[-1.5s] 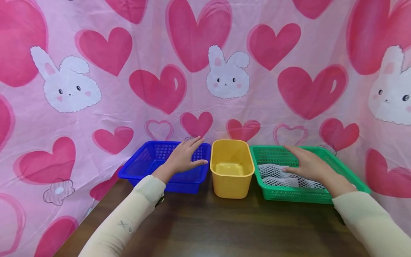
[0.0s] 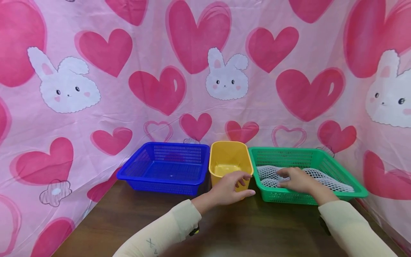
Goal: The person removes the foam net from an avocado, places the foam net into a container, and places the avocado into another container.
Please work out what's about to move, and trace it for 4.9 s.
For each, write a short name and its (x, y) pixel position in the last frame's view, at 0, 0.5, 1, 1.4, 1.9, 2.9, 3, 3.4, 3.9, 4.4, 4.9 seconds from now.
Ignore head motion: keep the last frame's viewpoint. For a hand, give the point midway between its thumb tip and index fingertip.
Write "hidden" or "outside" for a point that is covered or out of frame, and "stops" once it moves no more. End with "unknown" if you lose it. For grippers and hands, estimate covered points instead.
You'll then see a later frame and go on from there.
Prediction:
dark green avocado: (274, 183) (274, 183) (274, 183) (274, 183) (273, 183) (272, 181) (272, 179) (276, 175) (281, 169) (279, 169) (269, 180)
white foam net: (272, 183) (272, 183) (272, 183) (272, 183) (272, 182) (270, 180) (271, 179) (275, 175) (281, 170) (280, 169) (271, 180)
left hand: (254, 187) (261, 195) (264, 191) (265, 190) (265, 190) (266, 190) (266, 190) (266, 190) (265, 193) (256, 191) (241, 190)
right hand: (278, 182) (277, 183) (277, 184) (277, 185) (277, 184) (271, 183) (271, 182) (279, 177) (284, 171) (283, 171) (271, 183)

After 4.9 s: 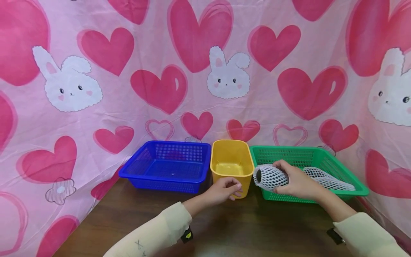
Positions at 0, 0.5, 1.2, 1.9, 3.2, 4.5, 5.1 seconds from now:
dark green avocado: (270, 178) (259, 191) (241, 209) (234, 213) stops
white foam net: (272, 178) (259, 191) (241, 209) (235, 213) (238, 213) stops
left hand: (242, 189) (231, 192) (222, 201) (219, 211) (224, 212) (231, 215) (228, 213)
right hand: (273, 182) (260, 195) (243, 213) (236, 217) (239, 216) (241, 220) (245, 218)

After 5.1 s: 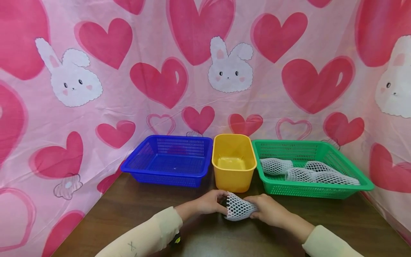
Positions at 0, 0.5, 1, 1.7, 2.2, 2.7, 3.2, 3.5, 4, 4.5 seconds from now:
dark green avocado: (235, 207) (231, 207) (225, 204) (222, 203) (220, 202) (218, 202) (217, 202) stops
white foam net: (240, 208) (239, 209) (243, 207) (255, 191) (249, 168) (243, 150) (236, 144) (235, 145) (228, 151) (223, 154)
left hand: (230, 207) (227, 208) (223, 206) (217, 204) (216, 203) (214, 203) (213, 202) stops
right hand: (247, 212) (248, 213) (254, 209) (266, 195) (259, 172) (254, 157) (243, 152) (241, 153) (234, 161) (229, 164)

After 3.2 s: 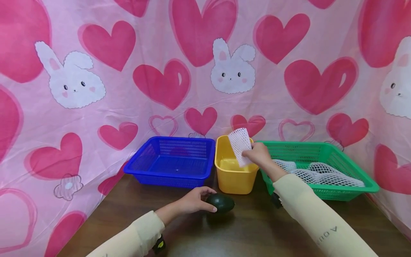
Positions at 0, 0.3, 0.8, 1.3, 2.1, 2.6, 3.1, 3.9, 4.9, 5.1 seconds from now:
dark green avocado: (220, 203) (220, 203) (219, 203) (218, 203) (218, 203) (217, 202) (217, 202) (202, 182) (177, 160) (173, 159)
white foam net: (241, 147) (240, 148) (233, 154) (228, 157) (226, 161) (236, 168) stops
left hand: (216, 204) (215, 204) (215, 204) (214, 204) (214, 203) (213, 203) (212, 203) (198, 183) (173, 161) (168, 160)
right hand: (246, 154) (244, 155) (237, 162) (231, 165) (225, 169) (225, 168) (227, 165) (225, 156) (206, 184) (205, 183)

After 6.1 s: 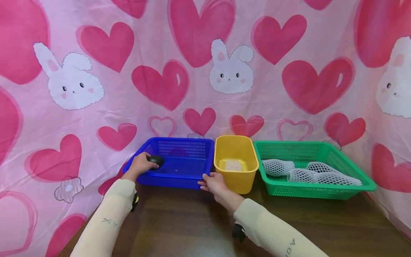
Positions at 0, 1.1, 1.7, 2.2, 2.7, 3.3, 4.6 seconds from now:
dark green avocado: (155, 162) hidden hidden (154, 169) hidden hidden (149, 170)
right hand: (203, 177) (203, 177) (203, 177) (203, 177) (205, 181) (219, 178) (276, 157)

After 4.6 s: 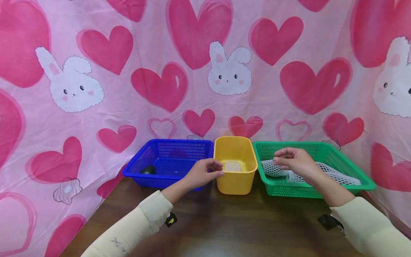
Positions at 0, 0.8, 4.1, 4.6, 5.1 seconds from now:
avocado wrapped in white foam net: (339, 179) (339, 179) hidden hidden (321, 162)
left hand: (224, 172) (257, 191) (273, 187) stops
right hand: (274, 158) (296, 157) unknown

